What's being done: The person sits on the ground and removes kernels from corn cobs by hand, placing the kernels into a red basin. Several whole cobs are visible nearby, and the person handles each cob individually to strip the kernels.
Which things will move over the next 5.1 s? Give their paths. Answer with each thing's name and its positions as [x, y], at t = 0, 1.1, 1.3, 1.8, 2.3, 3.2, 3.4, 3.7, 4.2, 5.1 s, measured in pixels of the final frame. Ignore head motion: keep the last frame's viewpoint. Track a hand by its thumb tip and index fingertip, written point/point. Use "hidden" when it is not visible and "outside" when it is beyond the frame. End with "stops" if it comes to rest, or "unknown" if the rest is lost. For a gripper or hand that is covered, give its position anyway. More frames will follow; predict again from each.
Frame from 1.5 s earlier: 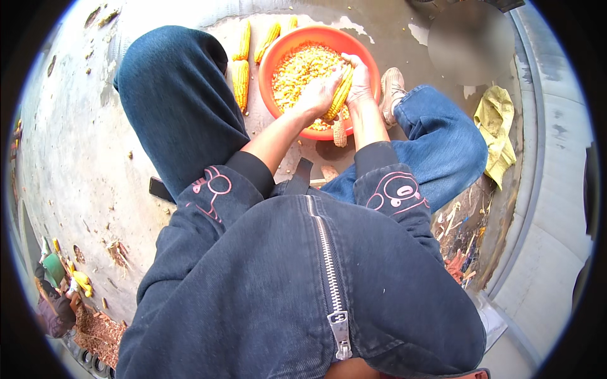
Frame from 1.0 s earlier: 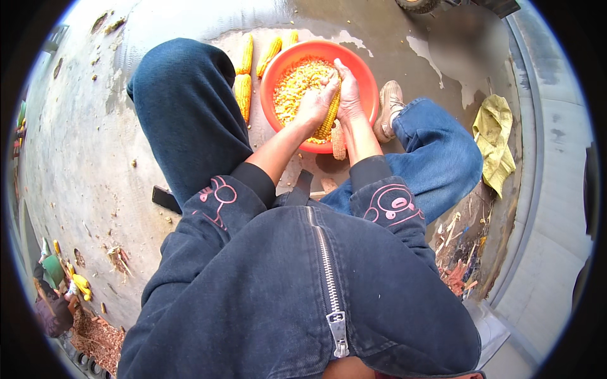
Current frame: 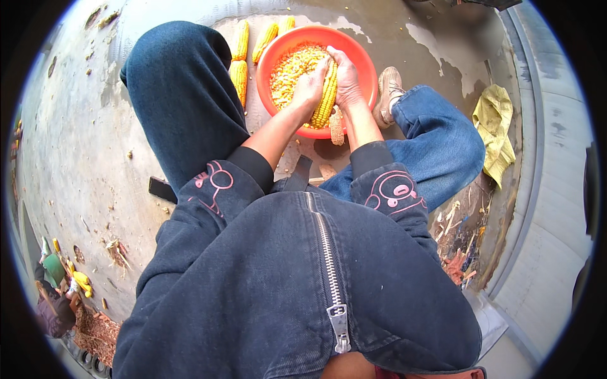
partly shelled yellow corn cob: [327, 93] [332, 77] [331, 76] [326, 74] [325, 74] [322, 74] [320, 75] [320, 75] [311, 76] [321, 75]
left hand: [323, 61]/[331, 76] [335, 104]/[333, 90] [332, 107]/[327, 84] [336, 109]/[331, 99] [335, 106]/[329, 99] [332, 106]/[326, 97] [330, 106]/[325, 96] [331, 104]/[326, 100] stops
right hand: [331, 47]/[323, 48] [359, 54]/[326, 57] [359, 48]/[326, 54] [349, 40]/[327, 52] [340, 42]/[323, 56] [337, 45]/[325, 55] [333, 46]/[318, 56] [334, 46]/[321, 55] [318, 52]/[315, 65] [327, 57]/[323, 69]

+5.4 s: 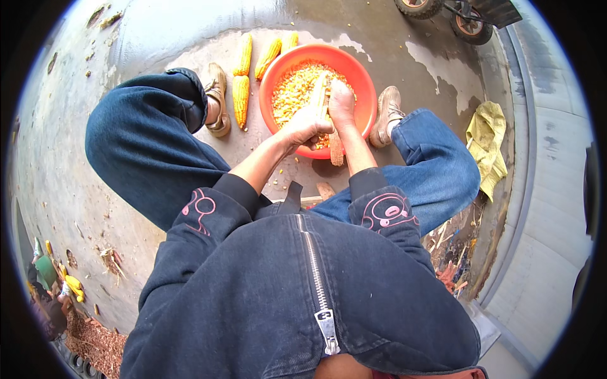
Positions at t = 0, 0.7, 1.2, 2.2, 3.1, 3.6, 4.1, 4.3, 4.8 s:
partly shelled yellow corn cob: [320, 99] [316, 106] [314, 104] [314, 116] [302, 99] [305, 95] [313, 114] [308, 117] [306, 108]
left hand: [330, 129]/[325, 125] [325, 135]/[320, 123] [324, 134]/[319, 121] [318, 143]/[298, 129] [282, 86]/[278, 95] [280, 73]/[284, 76] [305, 79]/[310, 84] [300, 83]/[304, 86] [291, 73]/[301, 79]
right hand: [329, 78]/[322, 86] [322, 86]/[318, 93] [325, 84]/[317, 92] [322, 84]/[313, 99] [333, 88]/[326, 89] [339, 86]/[331, 98] [330, 107]/[314, 121] [319, 106]/[305, 122] [321, 100]/[307, 111]

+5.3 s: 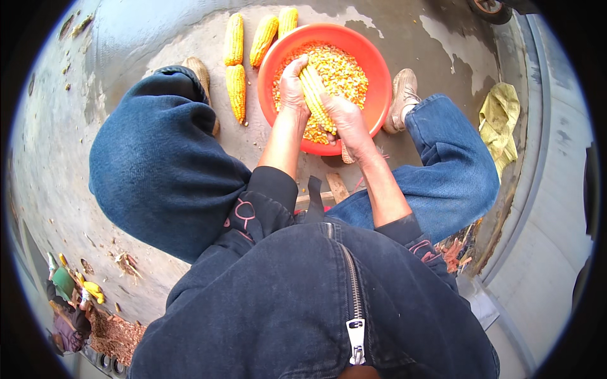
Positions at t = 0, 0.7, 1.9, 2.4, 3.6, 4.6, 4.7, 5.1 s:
left hand: [299, 57]/[309, 60] [312, 60]/[315, 60] [296, 58]/[298, 57] [308, 59]/[307, 58] [313, 59]/[311, 60] [298, 58]/[298, 59] stops
right hand: [327, 94]/[319, 107] [329, 90]/[319, 95] [330, 89]/[325, 101] [331, 89]/[325, 101] [328, 90]/[322, 102] [334, 86]/[325, 98] [330, 87]/[323, 99] [335, 85]/[328, 97]

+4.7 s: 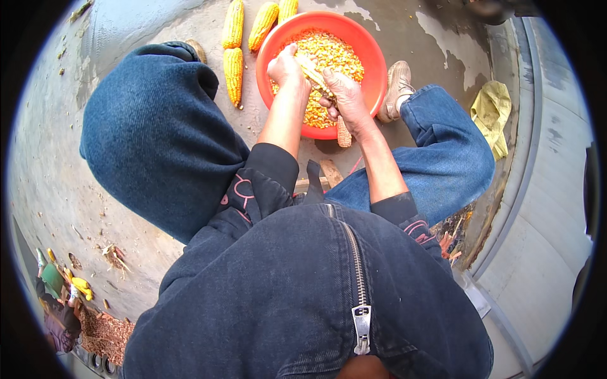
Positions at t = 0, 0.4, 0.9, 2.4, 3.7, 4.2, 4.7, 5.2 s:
partly shelled yellow corn cob: [315, 77] [319, 77] [313, 77] [322, 72] [342, 73] stops
left hand: [294, 44]/[292, 45] [293, 44]/[292, 45] [296, 55]/[288, 54] [290, 34]/[303, 36] [321, 31]/[330, 42] [325, 31]/[330, 44] [329, 34]/[332, 39] [330, 32]/[335, 46]
right hand: [328, 70]/[320, 83] [333, 68]/[325, 81] [320, 86]/[324, 84] [330, 80]/[326, 73] [326, 101]/[331, 101] [327, 99]/[329, 100] [326, 96]/[327, 97] [327, 95]/[328, 94]

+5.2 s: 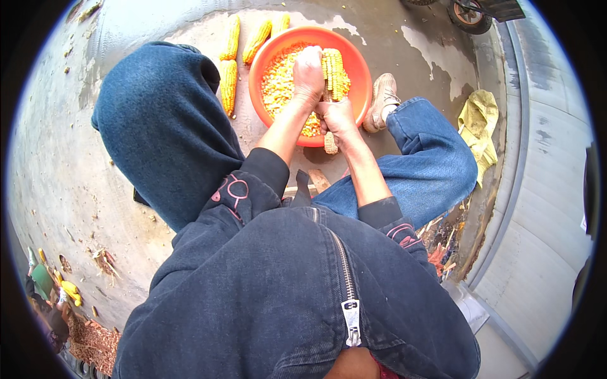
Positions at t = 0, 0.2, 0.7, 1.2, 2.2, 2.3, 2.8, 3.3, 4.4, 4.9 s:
partly shelled yellow corn cob: [332, 82] [330, 83] [331, 82] [325, 82] [319, 85] [326, 87] [324, 86] [327, 84] [324, 88] [326, 93]
left hand: [318, 45]/[323, 59] [313, 42]/[320, 58] [299, 42]/[315, 54] [293, 41]/[311, 51] [288, 49]/[311, 54] [288, 50]/[312, 55] [290, 42]/[311, 52] [295, 39]/[311, 53] [297, 36]/[307, 48] [302, 42]/[309, 53]
right hand: [315, 105]/[316, 104] [312, 104]/[312, 104] [319, 103]/[319, 96] [316, 100]/[316, 88] [319, 99]/[324, 95] [316, 98]/[319, 94] [305, 104]/[307, 92] [309, 108]/[310, 103] [303, 115]/[310, 114] [312, 113]/[317, 104]

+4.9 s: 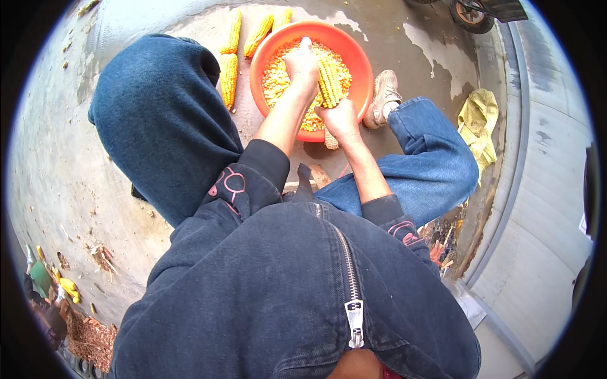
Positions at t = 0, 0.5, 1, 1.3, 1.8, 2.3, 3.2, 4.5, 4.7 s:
partly shelled yellow corn cob: [328, 88] [335, 84] [331, 88] [336, 88] [337, 93] [337, 74] [343, 91] [337, 94] [336, 96]
left hand: [305, 37]/[313, 48] [308, 35]/[315, 39] [301, 34]/[308, 36] [311, 35]/[314, 41] [331, 57]/[326, 65] [323, 54]/[324, 63] [330, 70]/[332, 78] [331, 60]/[336, 69] [329, 55]/[337, 67]
right hand: [314, 108]/[319, 99] [317, 107]/[321, 101] [322, 105]/[326, 96] [324, 103]/[329, 94] [358, 96]/[356, 95] [371, 60]/[385, 41] [381, 39]/[361, 52] [347, 33]/[333, 52] [350, 34]/[335, 52]

